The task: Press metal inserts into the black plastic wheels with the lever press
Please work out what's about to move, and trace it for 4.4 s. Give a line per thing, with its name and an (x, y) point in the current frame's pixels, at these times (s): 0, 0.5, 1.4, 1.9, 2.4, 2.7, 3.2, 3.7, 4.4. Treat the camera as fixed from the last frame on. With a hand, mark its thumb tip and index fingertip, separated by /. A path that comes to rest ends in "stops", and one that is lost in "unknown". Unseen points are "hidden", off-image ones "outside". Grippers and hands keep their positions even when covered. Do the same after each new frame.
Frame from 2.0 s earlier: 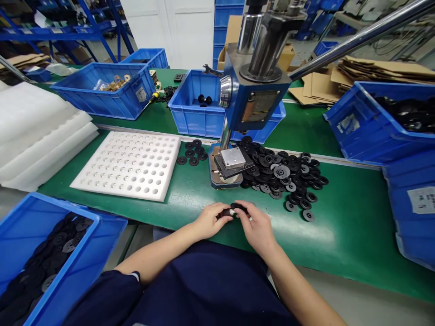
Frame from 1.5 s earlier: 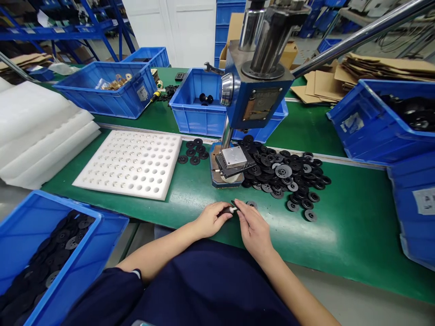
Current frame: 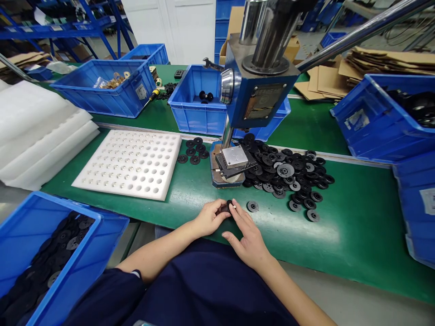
black plastic wheel with hub: (252, 206) (246, 209) (246, 213) (243, 213) (243, 215) (244, 210) (230, 213) (230, 212) (238, 210)
right hand: (224, 232)/(231, 204) (246, 215)/(244, 202) (249, 211)/(246, 208) (242, 218)/(245, 209) (236, 216)/(245, 210) (240, 214)/(244, 204) (229, 218)/(229, 205) (227, 217)/(230, 206) (256, 213)/(248, 202)

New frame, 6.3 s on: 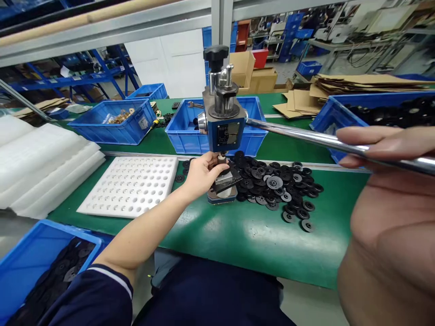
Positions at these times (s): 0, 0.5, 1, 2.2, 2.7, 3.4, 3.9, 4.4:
metal shaft insert with white tip: (221, 160) (222, 161) (222, 161) (221, 161) (221, 161) (224, 226) (228, 224) (228, 227)
flat black plastic disc: (222, 168) (222, 169) (222, 168) hidden hidden (232, 227) (227, 224) (227, 225)
black plastic wheel with hub: (223, 172) (224, 173) (223, 172) hidden hidden (236, 228) (229, 224) (228, 226)
chrome press lever with red knob: hidden (295, 169) (284, 170) (272, 168) (267, 167) (271, 86) stops
left hand: (227, 165)/(225, 156) (228, 166)/(227, 159) (228, 166)/(224, 160) (229, 164)/(220, 163) (229, 163)/(220, 162) (228, 230)/(229, 223) (225, 226)/(231, 222) (222, 225)/(230, 221)

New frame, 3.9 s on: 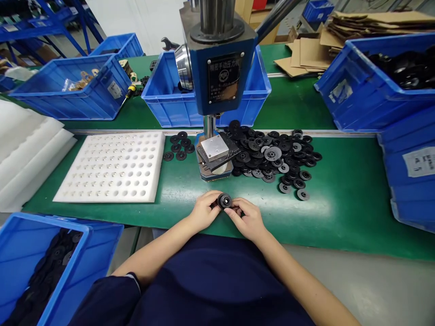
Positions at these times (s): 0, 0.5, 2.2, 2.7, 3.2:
flat black plastic disc: hidden hidden hidden (236, 212) (233, 202)
left hand: (221, 203)/(227, 199) (218, 202)/(226, 198) (183, 142)/(179, 139) (191, 181)/(188, 172) (194, 187)/(195, 176)
right hand: (227, 208)/(228, 208) (230, 206)/(229, 205) (235, 202)/(227, 201) (229, 209)/(223, 207) (230, 206)/(226, 197)

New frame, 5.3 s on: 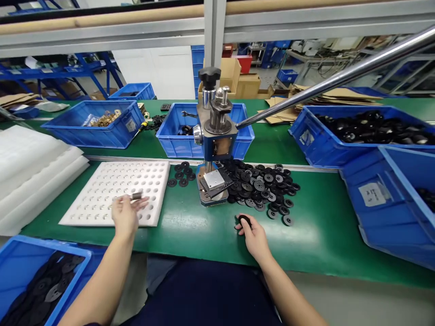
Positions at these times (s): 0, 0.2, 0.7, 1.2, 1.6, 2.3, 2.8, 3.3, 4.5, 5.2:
metal shaft insert with white tip: (135, 197) (192, 211) (217, 225) (215, 225) (212, 219) (210, 215) (210, 221) (210, 223) stops
flat black plastic disc: (245, 221) (233, 219) (225, 223) (221, 223) (215, 218) (213, 214) (212, 219) (212, 222) stops
black plastic wheel with hub: hidden hidden hidden hidden hidden (238, 220) (234, 221) (232, 218) (214, 225) (214, 225)
left hand: (132, 193)/(131, 197) (190, 210)/(186, 208) (222, 230)/(222, 225) (219, 229)/(221, 225) (216, 222)/(216, 223) (214, 218)/(212, 222) (212, 223)/(212, 226) (214, 224)/(213, 227) (214, 226)/(217, 224) (211, 226)/(216, 225)
right hand: (241, 218)/(238, 217) (232, 219)/(231, 219) (228, 228)/(223, 217) (225, 234)/(221, 218) (233, 225)/(233, 209) (241, 220)/(238, 215) (231, 222)/(234, 214) (227, 219)/(234, 212) (210, 229)/(213, 218) (211, 229)/(213, 218)

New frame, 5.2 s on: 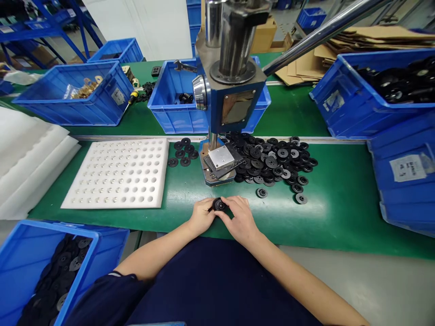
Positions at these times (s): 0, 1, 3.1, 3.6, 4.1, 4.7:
chrome press lever with red knob: (333, 26) (333, 26) hidden (322, 155) (301, 157) (281, 158)
metal shaft insert with white tip: (217, 206) (205, 145) (222, 142) stops
flat black plastic disc: (217, 205) (214, 152) (223, 153) stops
black plastic wheel with hub: (220, 206) (219, 150) (225, 158) stops
left hand: (217, 207)/(222, 205) (215, 148)/(203, 143) (228, 147)/(228, 141) (229, 148)/(228, 141) (230, 148)/(226, 144) (229, 147)/(227, 145)
right hand: (217, 210)/(219, 199) (240, 201)/(237, 198) unknown

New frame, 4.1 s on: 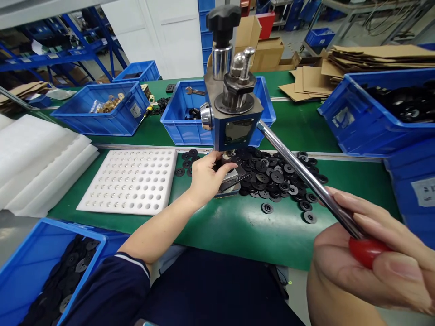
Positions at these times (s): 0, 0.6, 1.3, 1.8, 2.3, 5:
chrome press lever with red knob: (307, 177) (286, 177) (279, 166) (279, 167) hidden hidden
metal shaft insert with white tip: (226, 158) (226, 159) (228, 157) (222, 186) (216, 219) hidden
flat black plastic disc: (228, 166) (228, 167) hidden hidden (214, 219) hidden
black plastic wheel with hub: (229, 171) (229, 172) hidden hidden (217, 220) hidden
left hand: (234, 163)/(231, 159) (234, 162)/(231, 160) (236, 163)/(227, 160) (237, 160)/(226, 160) (208, 215)/(214, 214) (176, 115)/(172, 109)

